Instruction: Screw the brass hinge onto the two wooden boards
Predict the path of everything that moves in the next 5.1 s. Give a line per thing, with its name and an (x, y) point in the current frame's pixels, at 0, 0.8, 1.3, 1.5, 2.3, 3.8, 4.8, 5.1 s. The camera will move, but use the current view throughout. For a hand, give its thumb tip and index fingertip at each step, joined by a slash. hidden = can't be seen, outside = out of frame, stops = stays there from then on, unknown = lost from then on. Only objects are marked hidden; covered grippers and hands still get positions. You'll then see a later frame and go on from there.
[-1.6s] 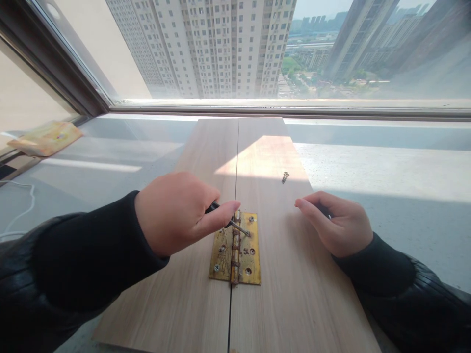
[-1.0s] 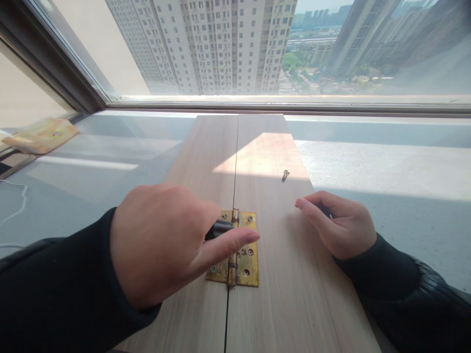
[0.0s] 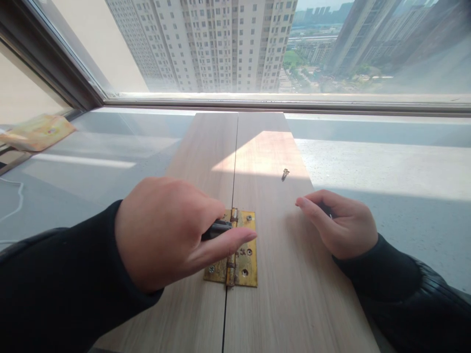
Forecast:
black-handled screwdriver: (220, 227) (216, 226) (186, 219) (187, 222) (171, 196) stops
small metal screw: (284, 176) (285, 174) (257, 239) (244, 245) (238, 248) stops
left hand: (250, 227)/(192, 238) (237, 224)/(196, 232) (184, 206)/(169, 235) (185, 209)/(175, 234) (165, 183)/(158, 215) (168, 185)/(158, 215) stops
right hand: (299, 199)/(301, 210) (284, 177)/(288, 177) (265, 237)/(263, 238) (255, 244)/(251, 250) (254, 254)/(243, 254) (256, 250)/(240, 251) (253, 255)/(237, 252) (250, 253)/(243, 256)

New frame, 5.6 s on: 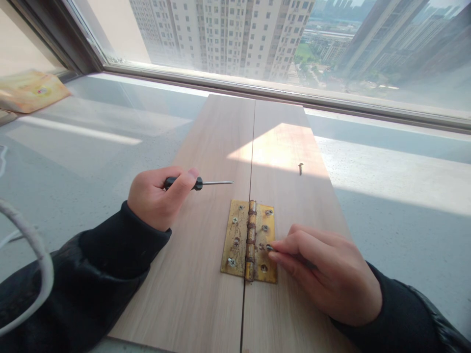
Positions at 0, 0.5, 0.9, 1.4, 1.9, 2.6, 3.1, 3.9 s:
right hand: (276, 249)/(280, 257) (281, 252)/(273, 252) (278, 251)/(264, 246) (276, 252)/(272, 250) (276, 248)/(275, 254) (275, 254)/(270, 252) (278, 252)/(270, 250) (277, 254)/(272, 254)

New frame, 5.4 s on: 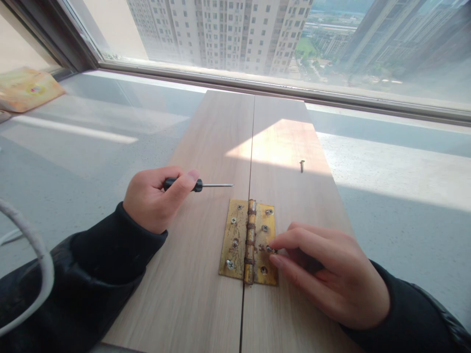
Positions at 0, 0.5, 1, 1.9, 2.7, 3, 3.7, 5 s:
black-handled screwdriver: (196, 185) (196, 185) (197, 186) (197, 186) (197, 186) (197, 186) (197, 186) (241, 246)
left hand: (193, 171)/(176, 200) (194, 171)/(176, 201) (194, 171)/(176, 201) (195, 172)/(177, 201) (196, 173)/(177, 201) (196, 173)/(177, 201) (196, 172)/(177, 201) (247, 251)/(247, 243)
right hand: (278, 254)/(274, 256) (277, 254)/(273, 254) (278, 255)/(274, 255) (278, 253)/(268, 249) (278, 254)/(268, 249) (278, 251)/(273, 255) (277, 254)/(269, 252) (293, 233)/(315, 265)

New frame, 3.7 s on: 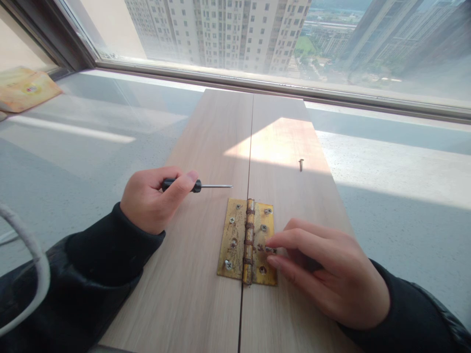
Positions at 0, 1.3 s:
black-handled screwdriver: (194, 185) (238, 246)
left hand: (193, 171)/(174, 201) (244, 251)/(245, 243)
right hand: (276, 254)/(267, 252) (291, 232)/(314, 264)

